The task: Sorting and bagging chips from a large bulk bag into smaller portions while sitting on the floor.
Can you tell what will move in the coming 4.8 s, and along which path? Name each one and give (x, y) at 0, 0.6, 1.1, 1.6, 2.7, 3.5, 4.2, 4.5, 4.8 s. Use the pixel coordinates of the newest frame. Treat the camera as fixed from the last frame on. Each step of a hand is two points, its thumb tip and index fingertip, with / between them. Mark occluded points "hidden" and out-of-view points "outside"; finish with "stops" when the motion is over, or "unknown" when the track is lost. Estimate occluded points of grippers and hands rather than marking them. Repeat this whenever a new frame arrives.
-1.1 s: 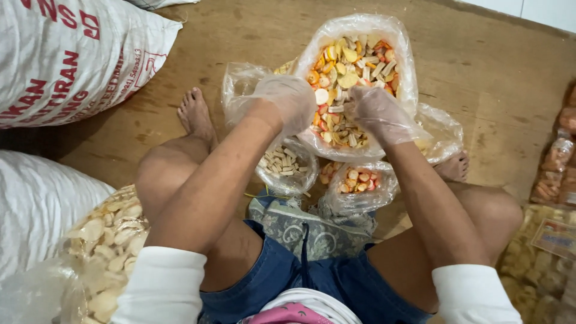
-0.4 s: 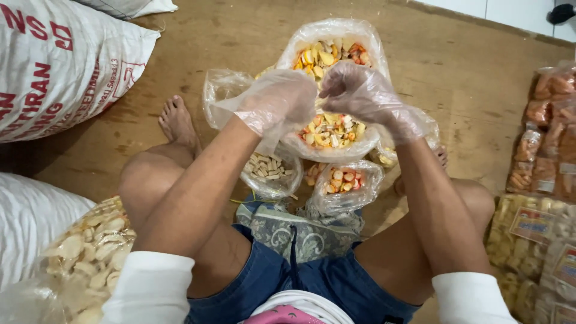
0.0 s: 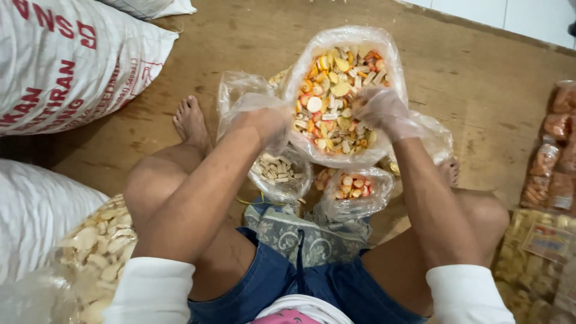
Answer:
small yellow chip pieces: hidden hidden hidden hidden hidden hidden hidden (380, 149) (398, 136)
left hand: (281, 120)/(278, 134) (295, 113)/(286, 112) (338, 102)/(327, 101) (366, 133)/(361, 132) (371, 120)/(362, 122) (347, 119)/(342, 123) (352, 106)/(339, 110) (376, 148)/(355, 143) (393, 132)/(376, 140)
right hand: (355, 103)/(358, 102) (345, 109)/(348, 111) (350, 112)/(348, 107) (398, 154)/(400, 147) (411, 150)/(404, 135) (406, 190)/(399, 185) (398, 148)/(392, 144) (389, 157)/(391, 149) (393, 155)/(400, 150)

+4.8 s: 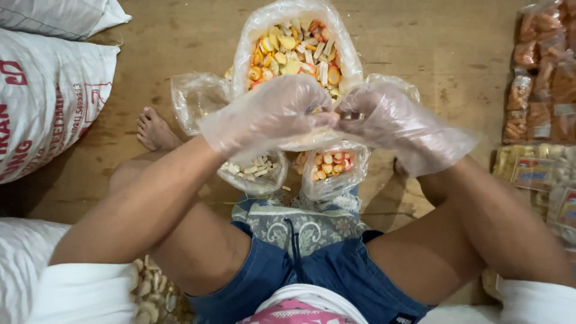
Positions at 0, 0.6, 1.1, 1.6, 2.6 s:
small yellow chip pieces: (335, 113) (356, 116) (373, 118) (395, 90) (369, 107)
left hand: (328, 110)/(313, 122) (285, 123)/(282, 121) (303, 101)/(294, 116) (319, 104)/(314, 112) (310, 106)/(312, 117)
right hand: (334, 134)/(343, 127) (386, 175)/(364, 151) (368, 137)/(370, 114) (387, 102)/(388, 92) (364, 118)/(363, 106)

